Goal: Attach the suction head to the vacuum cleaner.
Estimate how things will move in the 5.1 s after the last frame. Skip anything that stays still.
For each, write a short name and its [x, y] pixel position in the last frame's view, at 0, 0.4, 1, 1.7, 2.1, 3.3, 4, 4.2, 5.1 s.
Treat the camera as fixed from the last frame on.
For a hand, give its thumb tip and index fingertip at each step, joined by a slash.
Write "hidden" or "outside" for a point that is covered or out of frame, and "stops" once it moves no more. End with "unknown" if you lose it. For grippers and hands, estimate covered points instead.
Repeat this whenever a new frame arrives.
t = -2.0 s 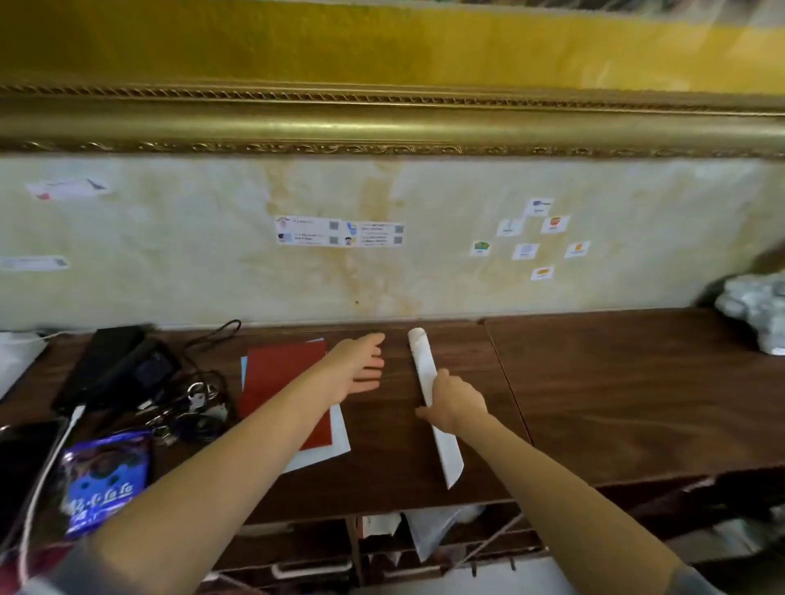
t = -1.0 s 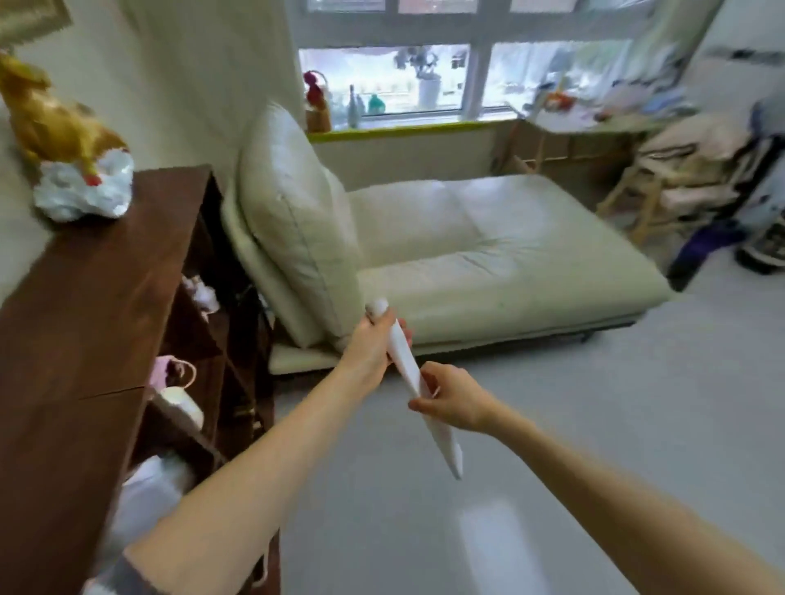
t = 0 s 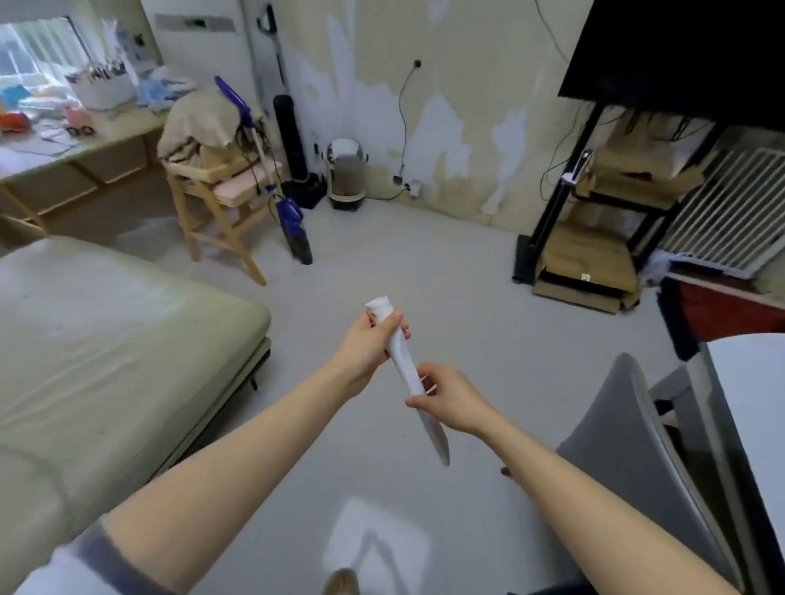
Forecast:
white crevice suction head: [411, 375] [425, 244] [353, 161] [289, 154] [297, 203] [322, 251] [372, 324] [372, 327] [362, 348]
blue stick vacuum cleaner: [292, 223] [292, 223] [292, 223] [292, 223] [291, 222] [344, 265] [362, 324] [361, 331] [365, 313]
black power cord with plug: hidden [261, 188] [261, 188] [261, 188] [261, 188] [291, 193] [369, 266] [369, 266] hidden
left hand: [401, 314]/[401, 317] [425, 199]/[425, 200] [340, 131]/[337, 136] [275, 139]/[274, 147] [285, 194]/[285, 197] [326, 249]/[325, 253] [366, 312]/[360, 315] [367, 317]/[358, 319] [362, 336]/[353, 333]
right hand: [406, 400]/[414, 389] [422, 260]/[428, 253] [356, 170]/[358, 165] [311, 163]/[312, 163] [300, 190]/[295, 195] [344, 235]/[342, 235] [375, 294]/[372, 295] [377, 302]/[373, 305] [352, 320]/[352, 324]

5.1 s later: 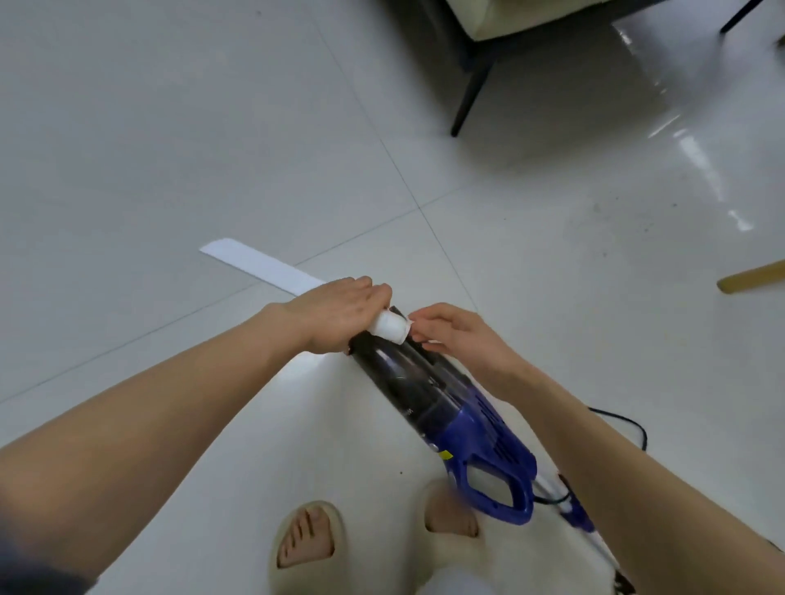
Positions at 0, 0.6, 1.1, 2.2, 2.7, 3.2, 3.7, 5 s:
white crevice suction head: [300, 283] [366, 243] [375, 234] [371, 248] [375, 242] [373, 239] [366, 241] [371, 236]
blue stick vacuum cleaner: [451, 420] [421, 371] [428, 385] [456, 402] [457, 400] [450, 401] stops
left hand: [351, 323]/[378, 307] [379, 269]/[388, 264] [375, 305]/[364, 322] [386, 308]/[385, 301] [397, 317]/[407, 315] [392, 305]/[396, 307] stops
right hand: [415, 326]/[409, 324] [381, 289]/[378, 286] [365, 257]/[369, 263] [371, 271]/[382, 278] [374, 264]/[382, 272] [369, 260]/[383, 271] [356, 258]/[372, 266] [353, 254]/[375, 257]

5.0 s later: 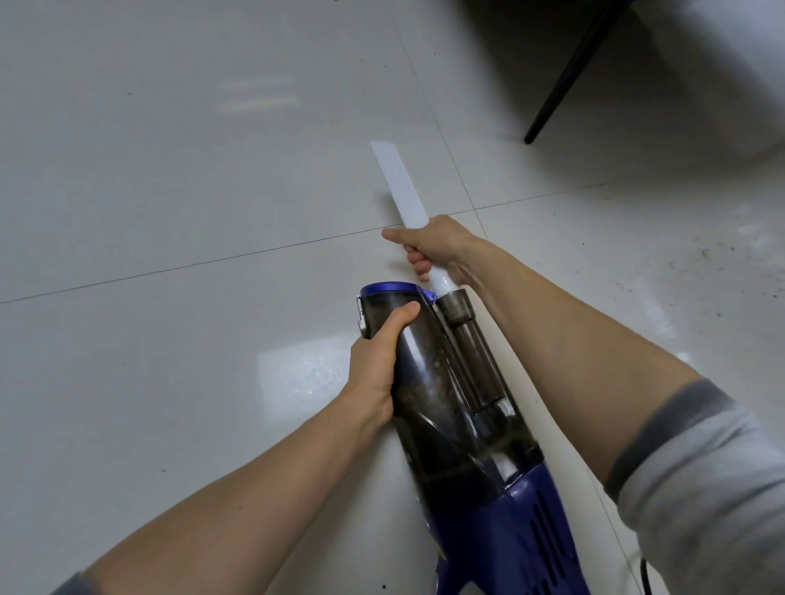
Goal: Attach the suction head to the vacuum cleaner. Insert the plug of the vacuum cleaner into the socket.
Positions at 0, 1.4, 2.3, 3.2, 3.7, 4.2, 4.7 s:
white crevice suction head: [412, 213] [355, 166] [352, 149] [372, 192] [391, 183] [398, 191] [398, 191]
blue stick vacuum cleaner: [481, 485] [430, 460] [434, 463] [446, 434] [445, 405] [410, 390] [410, 390]
left hand: [424, 309]/[426, 322] [380, 232]/[411, 267] [370, 233]/[406, 272] [346, 260]/[360, 284] [382, 238]/[366, 266] outside/[661, 589] unknown
right hand: [382, 235]/[411, 244] [328, 173]/[348, 195] [353, 193]/[350, 193] [419, 289]/[416, 265] [429, 264]/[431, 255] outside unknown

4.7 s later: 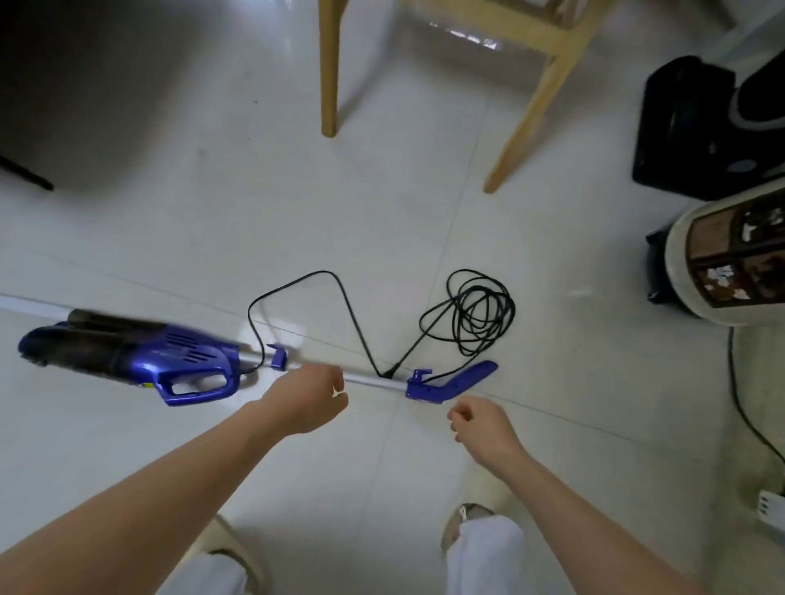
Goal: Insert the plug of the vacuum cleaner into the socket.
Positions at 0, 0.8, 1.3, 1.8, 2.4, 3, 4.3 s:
black power cord with plug: [390, 372] [410, 353] [438, 323] [468, 317] [733, 278] hidden outside
left hand: [342, 387]/[340, 390] [415, 349]/[412, 335] [455, 317]/[457, 323] [511, 276]/[518, 285] outside unknown
right hand: [458, 414]/[450, 424] [448, 315]/[432, 300] [492, 300]/[487, 304] [560, 361]/[558, 344] outside unknown

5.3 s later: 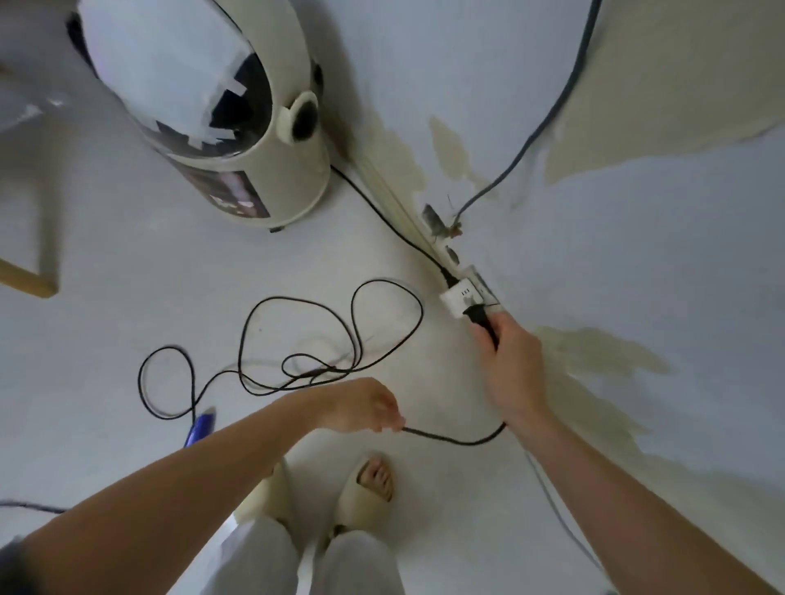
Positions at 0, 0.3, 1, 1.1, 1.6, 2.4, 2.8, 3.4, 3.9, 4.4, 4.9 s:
black power cord with plug: [478, 317] [478, 298] [470, 293] [468, 293] [463, 293] [487, 292] [487, 292] [455, 297] [416, 293] [388, 289] [373, 295]
left hand: [403, 417]/[396, 428] [436, 311]/[438, 318] [432, 279]/[454, 306] [433, 280]/[454, 306] [431, 284]/[452, 305] [389, 338]/[393, 346] [341, 369]/[342, 361] [293, 398]/[275, 409] [179, 325]/[185, 324] [101, 436]/[85, 437] [154, 323]/[175, 271]
right hand: [475, 318]/[474, 322] [487, 308]/[483, 305] [482, 292]/[477, 297] [480, 289]/[476, 291] [470, 287]/[469, 290] [448, 313]/[439, 299] [384, 352]/[380, 341] [396, 326]/[397, 347] [310, 322]/[314, 339] [308, 297]/[294, 312] [213, 303]/[202, 316]

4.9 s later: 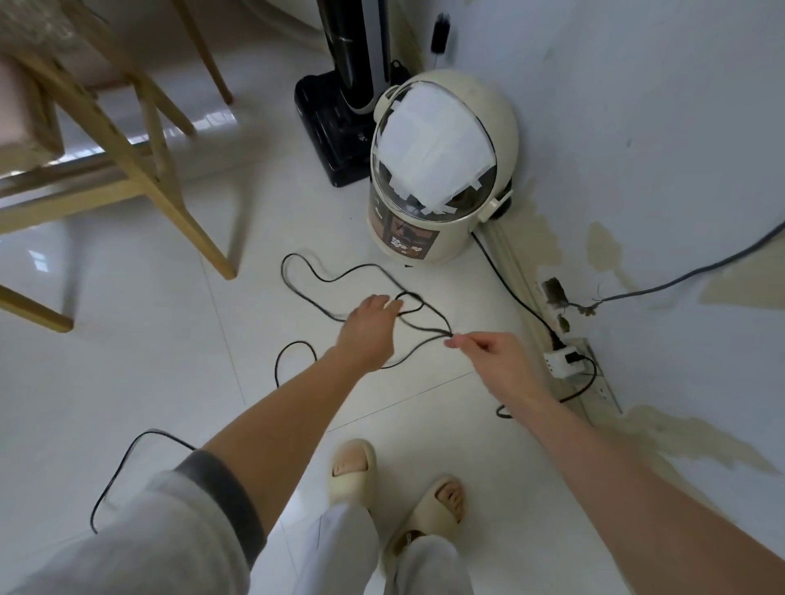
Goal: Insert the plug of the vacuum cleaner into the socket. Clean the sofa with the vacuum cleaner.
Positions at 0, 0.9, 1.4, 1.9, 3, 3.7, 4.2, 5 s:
blue stick vacuum cleaner: [311, 423] [311, 423] [311, 423] [311, 423] [311, 423] [311, 423] [311, 423] [142, 515]
black power cord with plug: [574, 357] [583, 357] [586, 381] [647, 561] [630, 572] outside stops
left hand: [381, 332]/[396, 296] [310, 282]/[325, 292] [254, 324]/[265, 322] [280, 483]/[258, 452] [210, 467]/[224, 466] outside outside outside
right hand: [458, 334]/[445, 341] [536, 440]/[528, 434] [471, 365]/[461, 377] [386, 505]/[399, 546] outside/[560, 587] outside outside outside

